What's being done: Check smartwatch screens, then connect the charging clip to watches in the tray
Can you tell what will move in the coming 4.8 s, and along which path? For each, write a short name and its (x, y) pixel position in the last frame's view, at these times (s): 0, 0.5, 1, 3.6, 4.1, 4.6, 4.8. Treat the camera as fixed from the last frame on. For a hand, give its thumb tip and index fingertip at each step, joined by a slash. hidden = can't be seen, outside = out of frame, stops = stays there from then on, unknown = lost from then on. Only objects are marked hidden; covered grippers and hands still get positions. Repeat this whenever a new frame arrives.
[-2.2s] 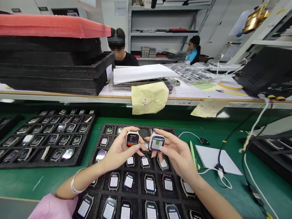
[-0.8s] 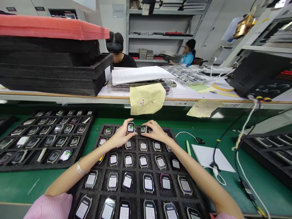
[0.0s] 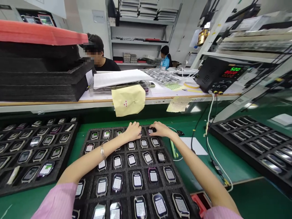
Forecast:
cream-cased smartwatch: hidden (142, 135) (126, 137) hidden hidden (67, 142) (106, 135)
purple smartwatch: (151, 130) (157, 124) (152, 123) hidden hidden (136, 131) (137, 131)
left hand: (141, 136)/(140, 131) (146, 139)/(144, 133) (128, 143)/(127, 130) unknown
right hand: (151, 135)/(149, 129) (155, 127)/(154, 119) (147, 129)/(150, 115) unknown

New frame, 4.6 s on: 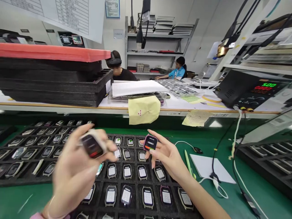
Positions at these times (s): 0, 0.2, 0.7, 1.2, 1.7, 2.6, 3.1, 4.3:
cream-cased smartwatch: (93, 146) (122, 143) (129, 149) (128, 147) (127, 149) (135, 145) (154, 142) (153, 144)
purple smartwatch: (151, 143) (151, 143) (152, 145) (151, 145) (152, 147) (159, 136) (162, 143) hidden
silver smartwatch: (157, 158) (157, 158) (157, 158) (157, 158) (157, 158) (157, 158) (157, 158) (152, 141)
cream-cased smartwatch: (169, 159) (169, 159) (169, 159) (169, 159) (169, 159) (169, 159) (169, 159) (165, 140)
left hand: (110, 152)/(104, 125) (130, 148)/(128, 131) (133, 149)/(135, 135) (135, 153)/(133, 132) (133, 148)/(135, 137) (141, 154)/(136, 131) (155, 147)/(154, 139) (153, 149)/(150, 140)
right hand: (151, 149)/(149, 129) (153, 150)/(150, 129) (153, 146)/(149, 132) (152, 151)/(149, 130) (154, 146)/(149, 132) (157, 141)/(157, 132) (164, 147)/(160, 139) (166, 146)/(163, 134)

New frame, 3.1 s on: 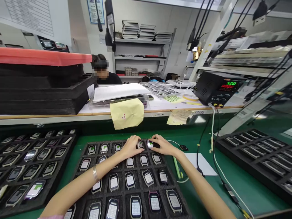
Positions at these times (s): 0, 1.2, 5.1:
silver smartwatch: (144, 159) (134, 144) (83, 178)
cream-cased smartwatch: (156, 158) (147, 141) (143, 164)
left hand: (142, 149)/(141, 141) (138, 151)/(136, 142) (78, 200)/(93, 153)
right hand: (151, 148)/(147, 140) (148, 147)/(146, 135) (141, 173)/(145, 148)

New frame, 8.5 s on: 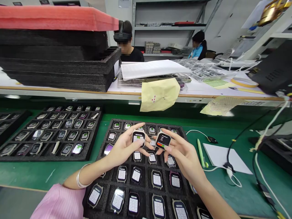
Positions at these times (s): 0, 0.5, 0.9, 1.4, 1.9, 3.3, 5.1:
silver smartwatch: (139, 138) (138, 139) (139, 140) (141, 140) (153, 142) (167, 143) hidden
cream-cased smartwatch: (163, 141) (163, 142) (166, 146) (162, 147) (181, 141) (188, 146) (183, 143)
left hand: (143, 141)/(145, 124) (147, 146)/(145, 123) (147, 142)/(148, 126) (149, 148)/(148, 124) (161, 152)/(157, 128) (177, 154)/(173, 134) unknown
right hand: (165, 144)/(162, 129) (164, 147)/(161, 129) (167, 143)/(161, 134) (160, 155)/(159, 134) (179, 148)/(176, 135) (188, 150)/(184, 137) (154, 147)/(149, 141)

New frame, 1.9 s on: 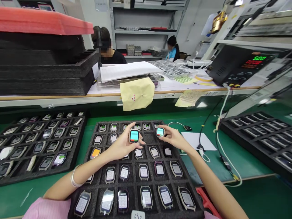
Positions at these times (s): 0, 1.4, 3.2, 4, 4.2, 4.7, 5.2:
silver smartwatch: (134, 136) (144, 135) hidden hidden hidden hidden hidden
cream-cased smartwatch: (160, 131) (165, 135) stops
cream-cased smartwatch: (135, 138) (135, 138) (135, 138) (137, 132) (141, 129) (138, 131) (145, 122)
silver smartwatch: (122, 138) (122, 138) (122, 138) (122, 138) (124, 138) (125, 130) (119, 123)
left hand: (141, 144)/(137, 123) (156, 144)/(153, 126) unknown
right hand: (159, 138)/(157, 127) (167, 139)/(163, 128) (140, 142)/(135, 137) (138, 135)/(136, 129) (143, 133)/(139, 126) (138, 139)/(137, 125) (148, 124)/(143, 116)

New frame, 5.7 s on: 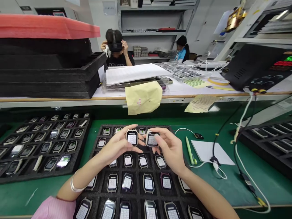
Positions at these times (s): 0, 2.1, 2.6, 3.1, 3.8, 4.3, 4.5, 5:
cream-cased smartwatch: (153, 139) hidden hidden (147, 144) (148, 148) (143, 151) stops
silver smartwatch: (132, 137) hidden hidden (76, 165) (123, 154) (119, 151) (121, 152) (118, 151)

